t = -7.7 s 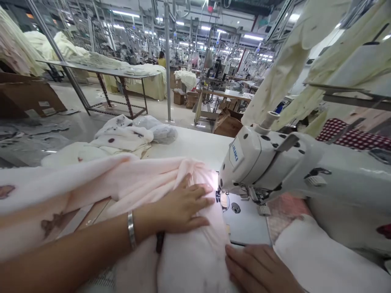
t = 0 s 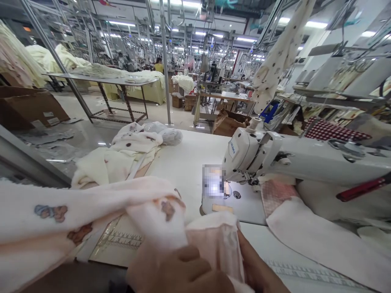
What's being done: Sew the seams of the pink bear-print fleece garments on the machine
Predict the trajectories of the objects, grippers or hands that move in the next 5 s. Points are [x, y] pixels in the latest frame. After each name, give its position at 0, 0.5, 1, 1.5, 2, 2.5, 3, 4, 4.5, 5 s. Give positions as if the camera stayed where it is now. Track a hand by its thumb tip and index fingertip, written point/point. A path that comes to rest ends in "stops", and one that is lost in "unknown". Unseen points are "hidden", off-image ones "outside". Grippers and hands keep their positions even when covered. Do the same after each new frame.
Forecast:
pink bear-print fleece garment: [134, 216] [130, 214] [131, 205] [135, 203] [145, 198] [148, 193] [154, 190] [155, 186] [145, 184] [139, 188]
left hand: [226, 276]/[230, 281] [209, 232]/[212, 243] [212, 183]/[209, 187] [214, 188]/[215, 183] [216, 184]/[215, 184] [220, 208]/[223, 196] [224, 223]/[221, 217] [219, 204]/[223, 199] [221, 194]/[220, 194] [215, 191]/[217, 183]
right hand: [228, 278]/[218, 245] [240, 271]/[239, 221] unknown

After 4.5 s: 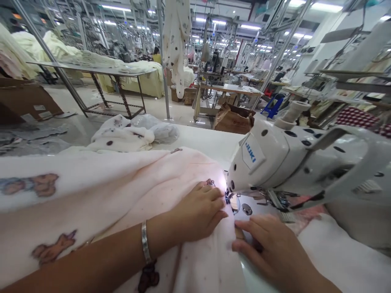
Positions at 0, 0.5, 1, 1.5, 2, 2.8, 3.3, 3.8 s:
pink bear-print fleece garment: [122, 199] [116, 204] [132, 184] [131, 202] [129, 202] [129, 193] [131, 187] [132, 185]
left hand: [226, 214]/[225, 211] [219, 207]/[221, 196] [222, 186]/[222, 184] [227, 234]/[225, 241] [224, 243]/[224, 244] [223, 217]/[225, 208] [224, 218]/[227, 203] [223, 218]/[223, 223]
right hand: [235, 242]/[238, 228] [237, 235]/[239, 241] [251, 221]/[241, 217] [240, 266]/[235, 251] [241, 247]/[237, 253] [237, 229]/[233, 231] [237, 224]/[231, 226] [243, 217]/[237, 224]

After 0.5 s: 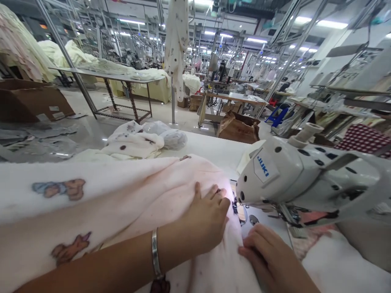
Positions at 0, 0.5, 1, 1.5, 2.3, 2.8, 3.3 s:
pink bear-print fleece garment: [128, 208] [145, 189] [145, 207] [142, 207] [141, 197] [144, 191] [145, 190]
left hand: [227, 218]/[230, 206] [231, 196]/[231, 194] [237, 246]/[236, 253] [233, 256]/[233, 257] [232, 228]/[233, 219] [233, 229]/[236, 214] [232, 229]/[232, 234]
right hand: [246, 248]/[248, 254] [260, 234]/[250, 230] [250, 281]/[245, 265] [251, 261]/[247, 267] [247, 241]/[241, 244] [246, 236]/[240, 238] [252, 230]/[246, 236]

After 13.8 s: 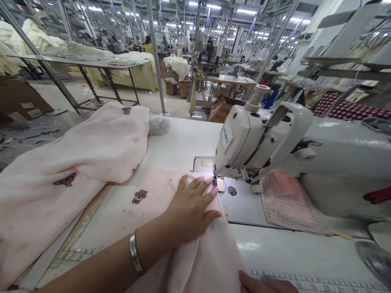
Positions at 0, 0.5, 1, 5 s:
pink bear-print fleece garment: [116, 183] [127, 189] [128, 184] [72, 224]
plain pale pink fleece pocket piece: [208, 248] [214, 252] [205, 238] hidden
left hand: [220, 210]/[220, 189] [228, 238]/[224, 216] [216, 246]/[219, 209] [197, 194]/[190, 188]

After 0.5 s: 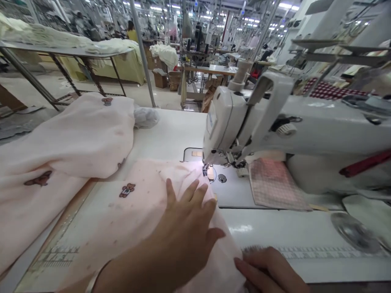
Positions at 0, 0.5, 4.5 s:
pink bear-print fleece garment: [110, 183] [112, 178] [47, 223]
plain pale pink fleece pocket piece: [205, 236] [196, 225] hidden
left hand: [217, 222]/[215, 202] [207, 231]/[209, 196] [185, 182]/[178, 177]

